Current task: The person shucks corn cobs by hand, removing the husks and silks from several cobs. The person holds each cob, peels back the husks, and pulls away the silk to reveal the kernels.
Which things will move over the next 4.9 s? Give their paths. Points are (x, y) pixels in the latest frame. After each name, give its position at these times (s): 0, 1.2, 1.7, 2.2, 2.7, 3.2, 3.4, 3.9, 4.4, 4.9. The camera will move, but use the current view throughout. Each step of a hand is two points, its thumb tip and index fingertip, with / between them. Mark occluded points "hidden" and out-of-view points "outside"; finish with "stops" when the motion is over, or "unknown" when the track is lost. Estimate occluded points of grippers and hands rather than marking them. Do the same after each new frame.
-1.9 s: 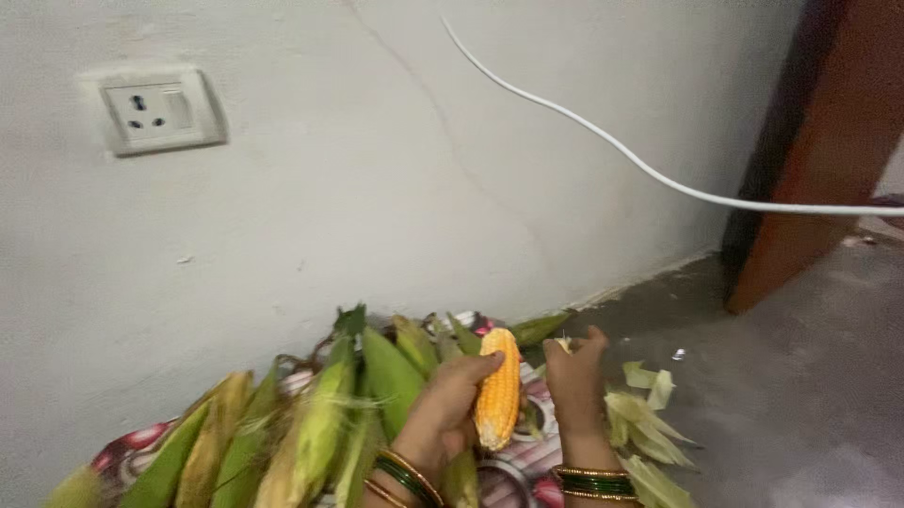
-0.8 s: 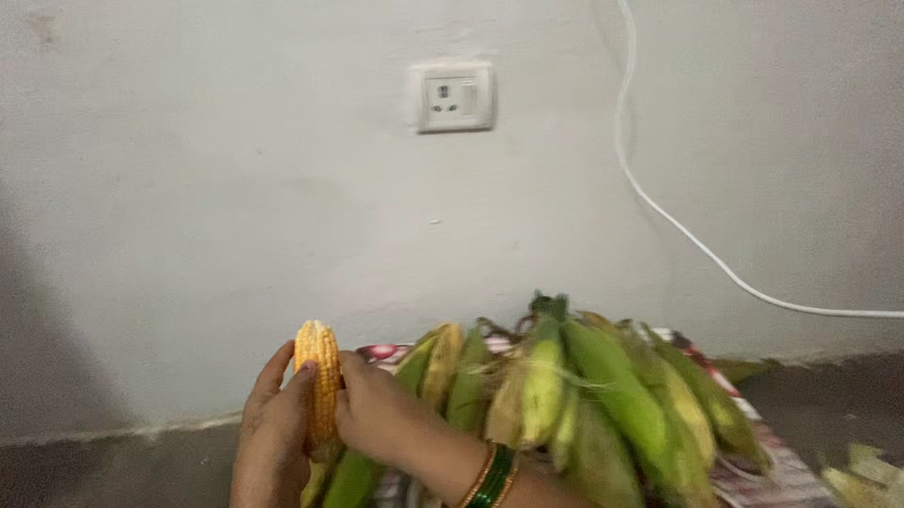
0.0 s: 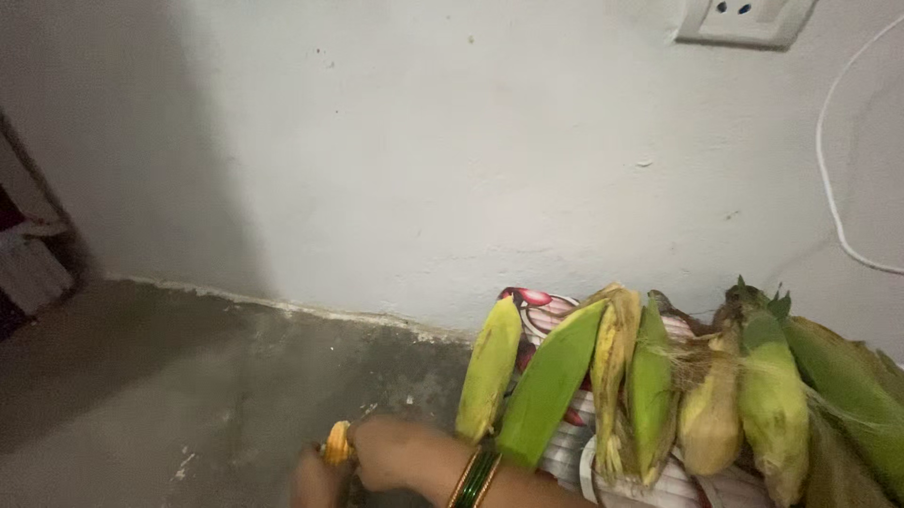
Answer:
shucked orange-yellow corn cob: (338, 447) (379, 477) hidden hidden hidden hidden hidden hidden hidden hidden
corn cob in yellow-green husk: (490, 367) (514, 366) (675, 382) (784, 354) (707, 335) (690, 331) (677, 331) (677, 346) (646, 348) (690, 343)
small corn husk leaf: hidden hidden hidden hidden hidden hidden hidden hidden (696, 319) (731, 317)
left hand: (349, 456)/(315, 452) (510, 401)/(475, 352) (664, 405)/(685, 284) (735, 319)/(686, 320) (682, 303)/(699, 315) (666, 290)/(685, 305) (650, 295)/(675, 318) (647, 287)/(666, 299) (602, 283)/(620, 303) (685, 316)/(699, 330)
right hand: (369, 467)/(366, 456) (540, 359)/(526, 350) (680, 427)/(645, 331) (784, 297)/(773, 315) (741, 287)/(716, 296) (725, 275)/(710, 273) (705, 267)/(701, 275) (704, 278)/(705, 285) (734, 276)/(710, 284) (782, 280)/(771, 289)

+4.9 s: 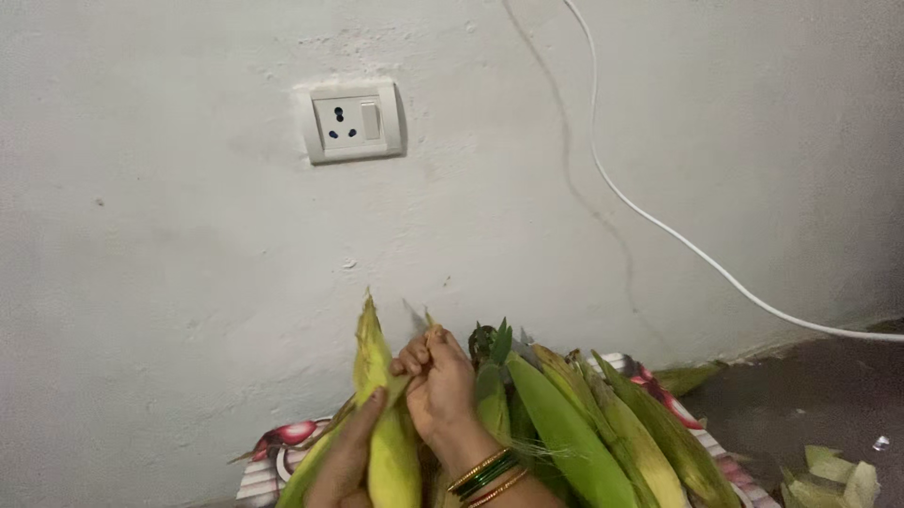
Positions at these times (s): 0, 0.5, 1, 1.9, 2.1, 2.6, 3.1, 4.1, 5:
corn cob in yellow-green husk: (384, 416) (290, 412) (306, 406) (297, 422) (306, 421) (340, 413) (365, 415) (371, 382) (265, 420)
small corn husk leaf: (408, 378) (352, 403) (378, 394) (354, 434) (371, 429) (379, 406) hidden hidden hidden
left hand: (381, 390)/(407, 392) (292, 390)/(299, 394) (309, 383)/(317, 390) (245, 403)/(294, 390) (260, 401)/(307, 391) (312, 386)/(347, 395) (353, 391)/(371, 395) (371, 377)/(358, 382) (286, 403)/(297, 417)
right hand: (436, 331)/(426, 343) (331, 418)/(342, 393) (331, 449)/(371, 437) (342, 393)/(335, 414) (347, 389)/(349, 414) (350, 423)/(364, 437) (373, 379)/(383, 396) (421, 348)/(411, 365) (498, 323)/(471, 328)

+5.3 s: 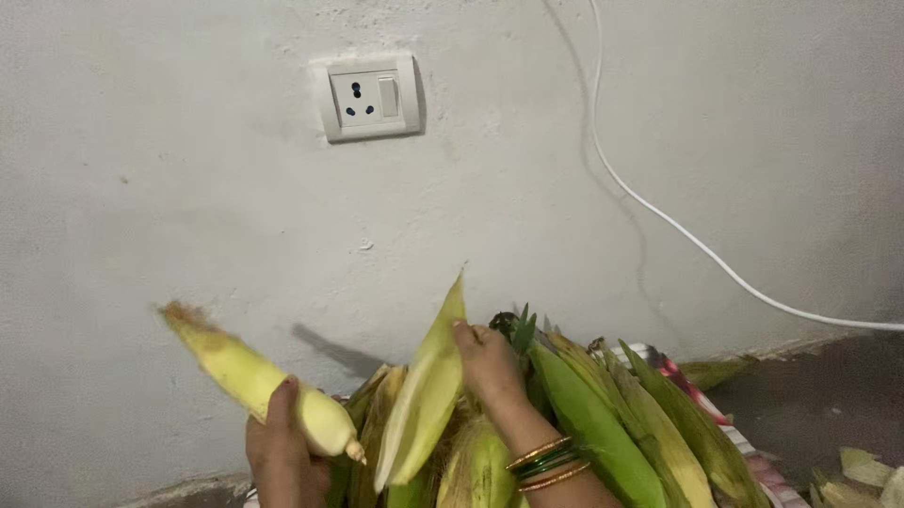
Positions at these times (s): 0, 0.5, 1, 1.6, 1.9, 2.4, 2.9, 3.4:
corn cob in yellow-green husk: (263, 387) (347, 387) (375, 406) (388, 412) (349, 412) (292, 413) (312, 386) (320, 379)
broad pale green husk leaf: (427, 391) (413, 431) (401, 481) stops
left hand: (285, 384)/(294, 388) (350, 381)/(368, 389) (371, 376)/(378, 390) (396, 387)/(383, 383) (316, 373)/(332, 372) (241, 392)/(247, 377) (304, 372)/(305, 385) (326, 370)/(312, 371)
right hand: (463, 325)/(456, 350) (411, 377)/(429, 397) (396, 380)/(415, 343) (409, 346)/(407, 354) (428, 338)/(410, 345) (354, 436)/(375, 425) (356, 439)/(375, 431) (369, 433)/(385, 433)

